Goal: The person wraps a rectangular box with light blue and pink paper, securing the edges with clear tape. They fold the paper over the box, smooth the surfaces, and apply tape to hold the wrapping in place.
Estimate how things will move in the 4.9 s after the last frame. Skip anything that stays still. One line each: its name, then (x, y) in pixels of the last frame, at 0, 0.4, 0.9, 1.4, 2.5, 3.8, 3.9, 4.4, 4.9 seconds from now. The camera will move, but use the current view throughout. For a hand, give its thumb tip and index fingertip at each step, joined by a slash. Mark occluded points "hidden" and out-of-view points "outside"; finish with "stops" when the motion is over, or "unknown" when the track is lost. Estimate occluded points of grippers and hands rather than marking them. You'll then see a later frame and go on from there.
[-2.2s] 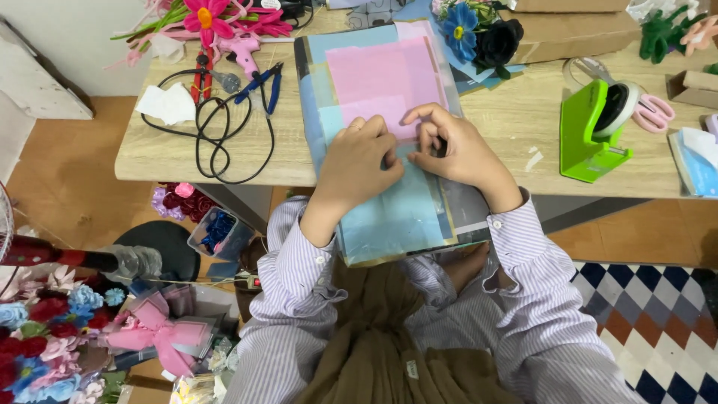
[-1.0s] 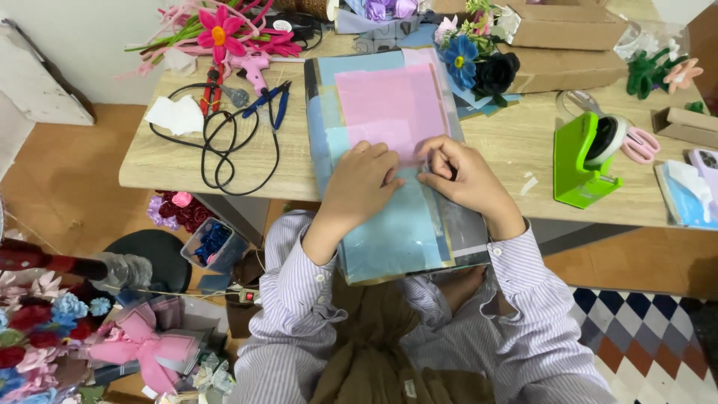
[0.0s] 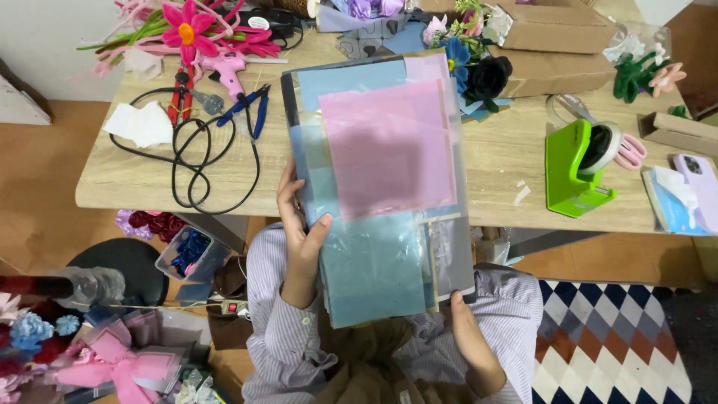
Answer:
box wrapped in blue and pink paper: (379, 189) (390, 196) (443, 199) (434, 188) (445, 174) (452, 184) stops
strip of clear tape: hidden hidden hidden hidden (564, 210) (483, 283) (465, 277) (431, 281) (418, 202)
left hand: (326, 214)/(304, 181) (350, 256)/(316, 224) (391, 290)/(381, 260) (354, 234)/(318, 198) (373, 228)/(331, 205) (456, 297)/(451, 254) (476, 320)/(471, 267) (427, 279)/(431, 273) (399, 197)/(396, 198)
right hand: (459, 293)/(448, 284) (506, 278)/(480, 249) (580, 252)/(621, 216) (601, 206)/(612, 185) (568, 212)/(562, 214) (521, 263)/(521, 262) (478, 277)/(477, 277) (437, 292)/(435, 291) (433, 205)/(432, 179)

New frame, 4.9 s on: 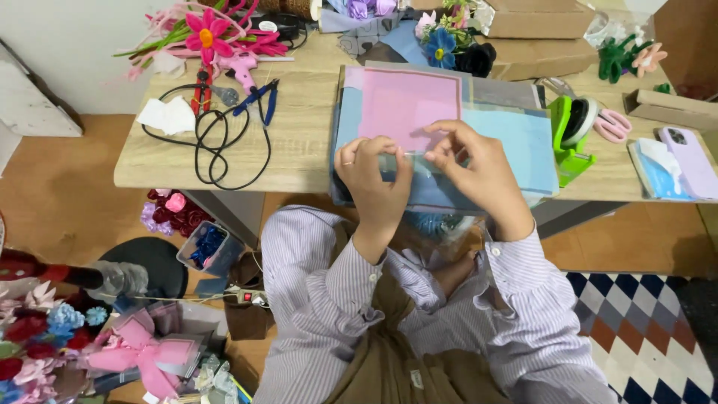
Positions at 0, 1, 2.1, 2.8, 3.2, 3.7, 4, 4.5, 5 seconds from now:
box wrapped in blue and pink paper: (444, 140) (444, 131) (448, 137) (450, 140) (451, 141) (453, 140) (453, 139) (453, 139) (457, 157)
strip of clear tape: (414, 154) (403, 159) (425, 178) hidden hidden hidden hidden hidden hidden
strip of clear tape: hidden hidden hidden hidden (584, 143) (573, 166) (565, 174) (601, 161) (493, 31)
left hand: (398, 151)/(395, 149) (388, 158)/(391, 133) (413, 193)/(408, 170) (418, 200)/(403, 165) (421, 205)/(406, 172) (420, 202)/(405, 170) (421, 201)/(405, 171) (448, 163)/(445, 134) (470, 180)/(470, 128)
right hand: (427, 156)/(425, 133) (414, 163)/(430, 148) (447, 205)/(445, 188) (611, 148)/(597, 155) (589, 139)/(585, 150) (583, 167)/(577, 181) (569, 174)/(564, 186) (620, 149)/(614, 162) (508, 11)/(510, 28)

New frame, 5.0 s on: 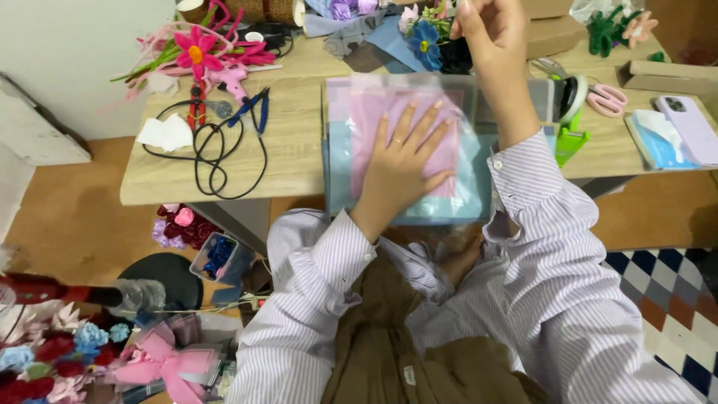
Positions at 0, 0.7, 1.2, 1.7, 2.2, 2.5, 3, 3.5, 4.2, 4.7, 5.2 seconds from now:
strip of clear tape: (455, 25) (439, 86) (426, 92) (419, 89) (416, 86) (416, 80) (419, 89) (417, 96) (427, 99) (403, 102) hidden
left hand: (454, 172)/(448, 120) (425, 104)/(407, 87) (407, 101)/(410, 103) (411, 82)/(409, 92) (403, 82)/(398, 92) (402, 78)/(397, 90) (405, 89)/(401, 90) (403, 98)/(397, 92) (400, 97)/(414, 105) (380, 105)/(378, 100) (356, 81)/(364, 73)
right hand: (466, 4)/(472, 20) (457, 63)/(461, 72) (444, 77)/(448, 92) (425, 88)/(435, 97) (422, 84)/(428, 84) (425, 82)/(429, 80) (435, 89)/(440, 70) (435, 102)/(440, 79) (458, 89)/(443, 70) (416, 101)/(428, 76) (435, 115)/(430, 84)

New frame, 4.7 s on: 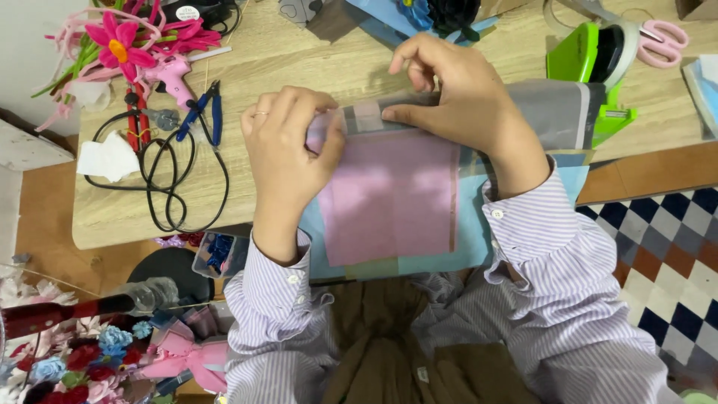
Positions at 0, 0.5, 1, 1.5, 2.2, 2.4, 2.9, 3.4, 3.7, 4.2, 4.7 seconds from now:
box wrapped in blue and pink paper: (443, 182) (432, 182) (431, 185) (424, 187) (430, 204) (428, 197) (373, 195) (361, 198) (359, 201) (342, 164) (350, 166)
light blue paper sheet: (379, 11) (379, 11) (379, 11) (379, 11) (379, 11) (379, 11) (379, 11) (379, 11) (379, 11) (379, 11) outside
left hand: (338, 125)/(334, 117) (304, 87)/(314, 75) (331, 169)/(313, 133) (394, 193)/(375, 146) (323, 223)/(277, 181) (319, 211)/(271, 163) (260, 208)/(228, 173) (340, 193)/(322, 152) (343, 205)/(320, 162) (301, 151)/(299, 124) (293, 150)/(290, 123)
right hand: (388, 109)/(400, 74) (413, 138)/(402, 94) (399, 190)/(400, 137) (431, 199)/(433, 146) (515, 214)/(537, 166) (517, 206)/(536, 157) (460, 168)/(472, 119) (441, 204)/(457, 151) (439, 213)/(459, 157) outside (370, 49)/(369, 20)

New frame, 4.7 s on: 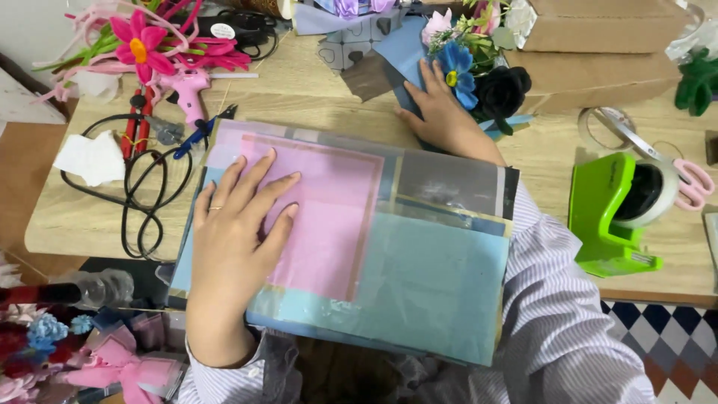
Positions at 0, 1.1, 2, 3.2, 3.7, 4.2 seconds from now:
box wrapped in blue and pink paper: (350, 241) (351, 282) (339, 308) (331, 315) (336, 304) (342, 295)
light blue paper sheet: (404, 54) (432, 255) (421, 258) (409, 269) (413, 274) (419, 291)
left hand: (291, 210)/(295, 179) (288, 250)/(285, 224) (416, 312)/(427, 274) (397, 301)/(400, 275) (397, 311)/(413, 297) (398, 318)/(403, 279)
right hand: (397, 110)/(403, 80) (452, 320)/(427, 312) (437, 337)/(470, 286) (452, 344)/(493, 309) (431, 316)/(489, 280) (429, 318)/(479, 282)

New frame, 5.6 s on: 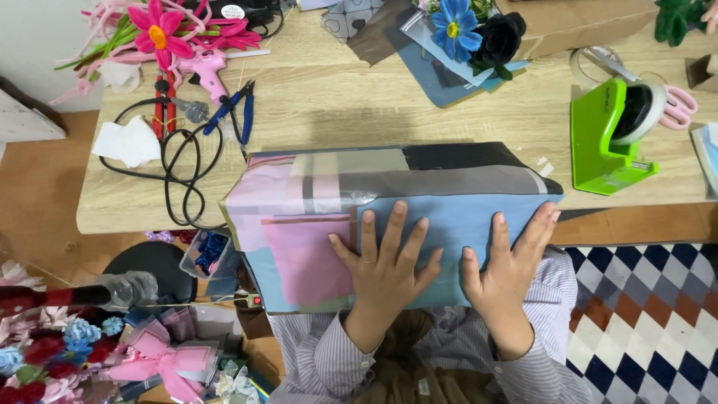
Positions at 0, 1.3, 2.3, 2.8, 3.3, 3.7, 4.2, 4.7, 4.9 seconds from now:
box wrapped in blue and pink paper: (387, 227) (393, 268) (440, 211) (437, 223) (452, 226) (434, 219) (425, 217) (411, 217) (420, 222)
light blue paper sheet: (454, 233) (449, 239) (526, 227) (516, 232) (530, 223) (511, 221) (497, 223) (473, 227) (481, 229)
left hand: (440, 250)/(429, 218) (314, 247)/(225, 227) (540, 327)/(559, 298) (529, 274)/(531, 233) (531, 262)/(530, 217) (506, 273)/(491, 225) (520, 253)/(455, 234) (589, 277)/(614, 213) (587, 288)/(609, 207)
right hand: (464, 247)/(495, 208) (475, 240)/(516, 203) (566, 262)/(622, 218) (650, 236)/(608, 187) (640, 271)/(635, 217) (601, 259)/(591, 219) (593, 271)/(577, 233) (611, 287)/(575, 242) outside/(688, 214)

